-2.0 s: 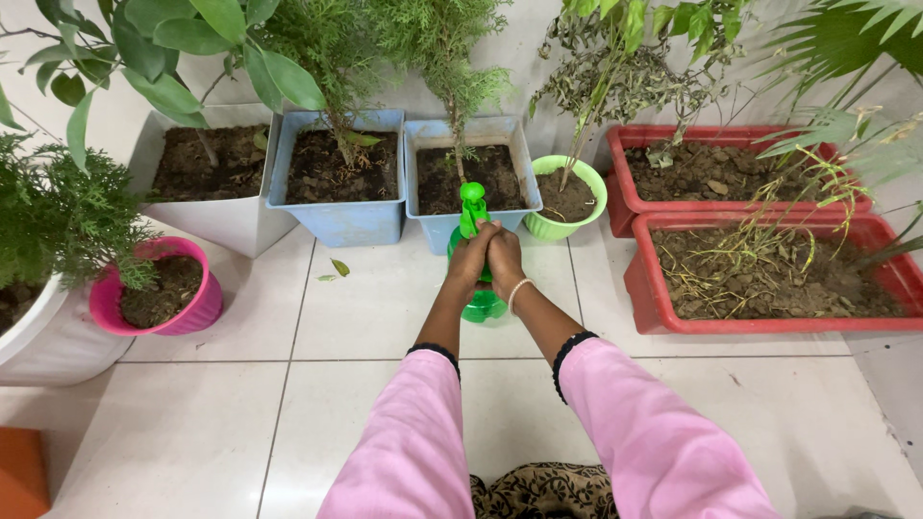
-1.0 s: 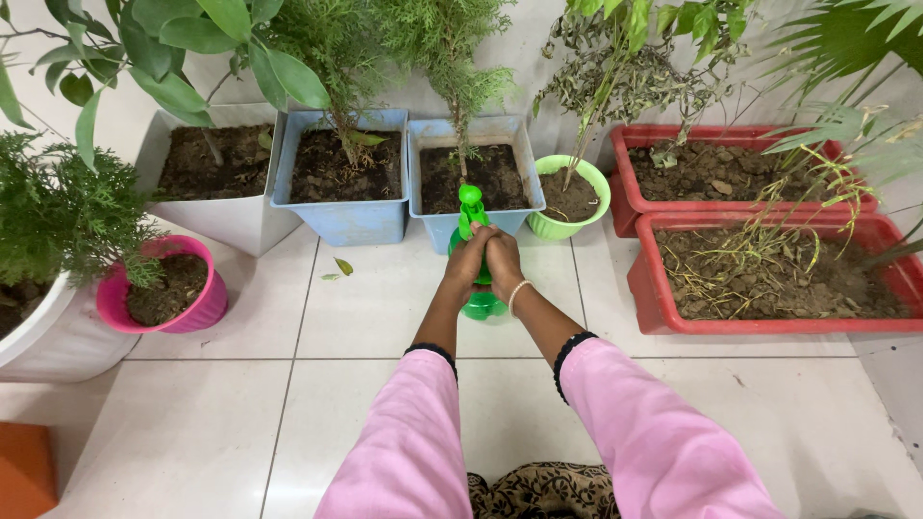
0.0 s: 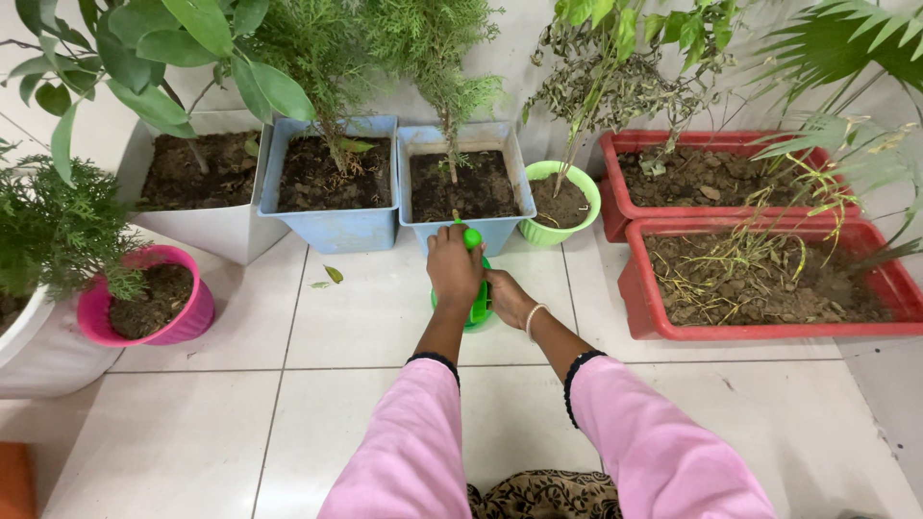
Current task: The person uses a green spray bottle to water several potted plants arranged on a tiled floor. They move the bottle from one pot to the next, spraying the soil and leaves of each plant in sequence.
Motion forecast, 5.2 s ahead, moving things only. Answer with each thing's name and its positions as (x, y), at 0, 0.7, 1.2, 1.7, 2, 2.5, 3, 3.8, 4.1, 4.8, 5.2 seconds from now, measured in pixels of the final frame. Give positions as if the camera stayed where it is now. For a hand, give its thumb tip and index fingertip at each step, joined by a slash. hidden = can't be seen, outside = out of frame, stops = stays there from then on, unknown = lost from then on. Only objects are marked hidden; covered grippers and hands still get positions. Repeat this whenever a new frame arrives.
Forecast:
green spray bottle: (469, 283) (469, 283) (470, 284) (543, 291) (559, 285) (552, 280) stops
left hand: (483, 245)/(465, 224) (481, 244)/(483, 223) (482, 248)/(484, 227) (554, 263)/(528, 272) (592, 263)/(557, 272) (596, 278)/(547, 257) (594, 273)/(553, 249) (592, 270)/(558, 252) (593, 272)/(557, 250) (591, 270)/(560, 252) (590, 270)/(552, 249)
right hand: (478, 267)/(463, 275) (479, 271)/(464, 277) (481, 269)/(463, 275) (563, 244)/(551, 263) (576, 251)/(562, 259) (574, 248)/(556, 260) (570, 247)/(559, 258) (569, 245)/(560, 262) (575, 245)/(558, 264) (570, 245)/(557, 258) (564, 244)/(555, 259)

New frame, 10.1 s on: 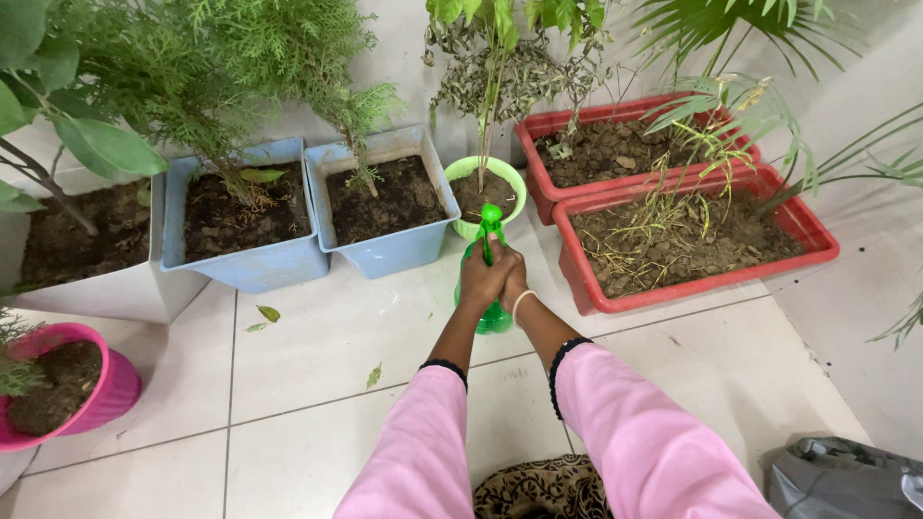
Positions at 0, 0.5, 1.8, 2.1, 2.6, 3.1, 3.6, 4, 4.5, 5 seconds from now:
left hand: (516, 255)/(486, 239) (520, 259)/(482, 237) (518, 255)/(480, 236) (520, 256)/(485, 236) (522, 256)/(482, 237) (522, 254)/(481, 233) (496, 247)/(474, 206) (488, 225)/(483, 200) (491, 244)/(489, 221) (511, 203)/(509, 177)
right hand: (493, 236)/(485, 249) (501, 231)/(487, 247) (493, 234)/(484, 249) (497, 235)/(485, 248) (501, 232)/(488, 247) (494, 233)/(483, 246) (488, 254)/(474, 258) (480, 266)/(471, 272) (482, 262)/(472, 267) (489, 256)/(477, 259)

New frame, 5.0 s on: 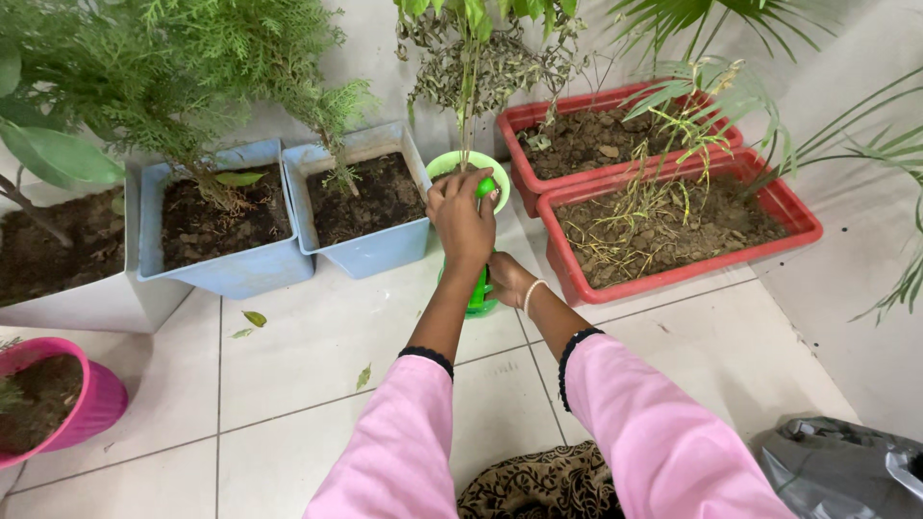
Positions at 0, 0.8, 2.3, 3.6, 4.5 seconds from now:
green spray bottle: (477, 262) (526, 247) (539, 233) (540, 235) (548, 289)
left hand: (492, 198)/(489, 173) (517, 228)/(506, 222) (558, 223)/(538, 200) (560, 218)/(545, 197) (555, 240)/(571, 243)
right hand: (475, 253)/(464, 256) (534, 197)/(521, 211) (565, 190)/(540, 210) (568, 186)/(543, 210) (579, 232)/(542, 243)

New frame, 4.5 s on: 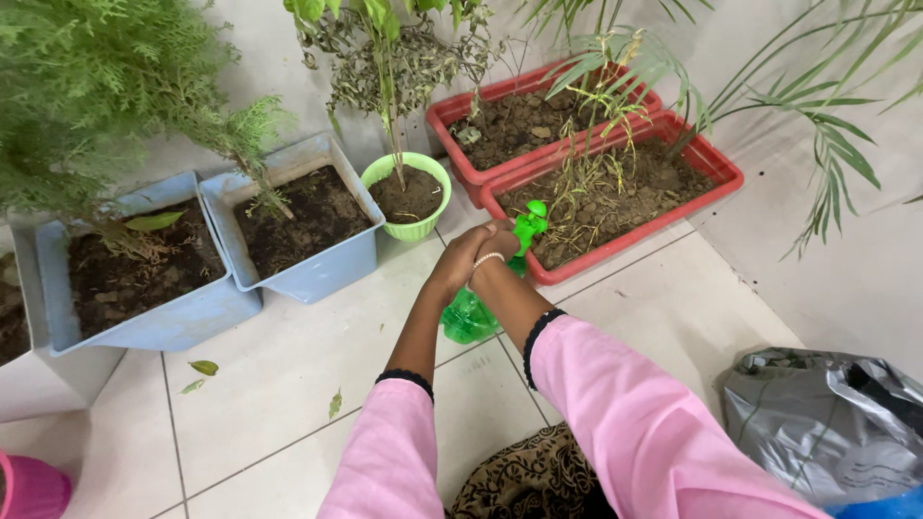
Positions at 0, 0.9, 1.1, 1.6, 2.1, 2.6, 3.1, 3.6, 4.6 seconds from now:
green spray bottle: (490, 277) (488, 274) (488, 274) (487, 273) (489, 264) (486, 169) (537, 153) (548, 158) (542, 153)
left hand: (486, 228)/(503, 228) (483, 232)/(495, 227) (482, 231)/(500, 226) (483, 233)/(496, 228) (489, 230)/(489, 222) (499, 170)/(485, 143) (550, 155)/(535, 130) (573, 152)/(554, 126) (562, 153)/(547, 134)
right hand: (511, 214)/(478, 232) (513, 215)/(479, 232) (513, 215)/(479, 232) (512, 212)/(478, 231) (508, 203)/(475, 225) (516, 115)/(490, 148) (564, 94)/(537, 135) (587, 102)/(552, 129) (582, 97)/(551, 122)

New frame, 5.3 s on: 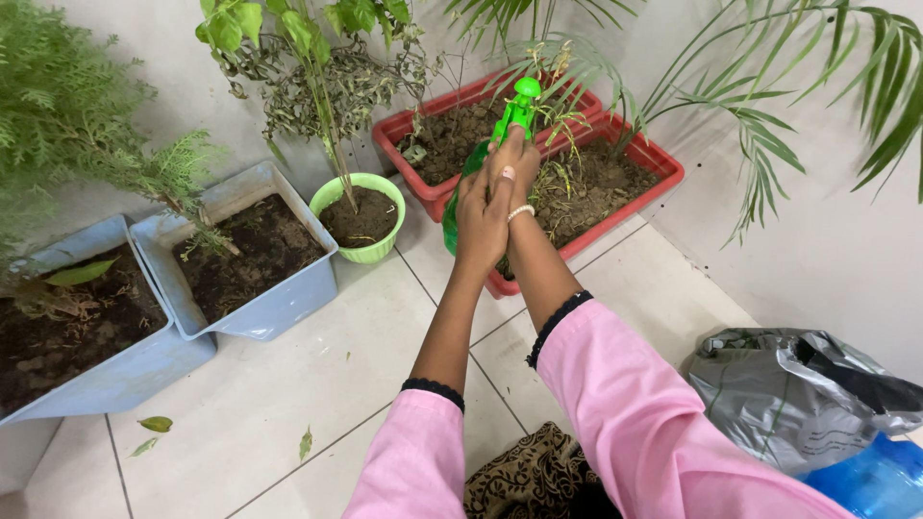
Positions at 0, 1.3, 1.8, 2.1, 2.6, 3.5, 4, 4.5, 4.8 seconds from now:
green spray bottle: (490, 173) (470, 174) (403, 266) (389, 293) stops
left hand: (507, 172)/(494, 153) (485, 175)/(466, 166) (436, 222)/(390, 223) (403, 259)/(370, 232) (384, 251)/(376, 227) (371, 251)/(370, 228) (371, 255)/(369, 229) (379, 252)/(374, 229) (372, 225)/(366, 203)
right hand: (521, 114)/(496, 141) (487, 124)/(469, 147) (402, 195)/(392, 216) (395, 255)/(380, 261) (391, 275)/(385, 283) (384, 276)/(382, 283) (380, 268)/(385, 279) stops

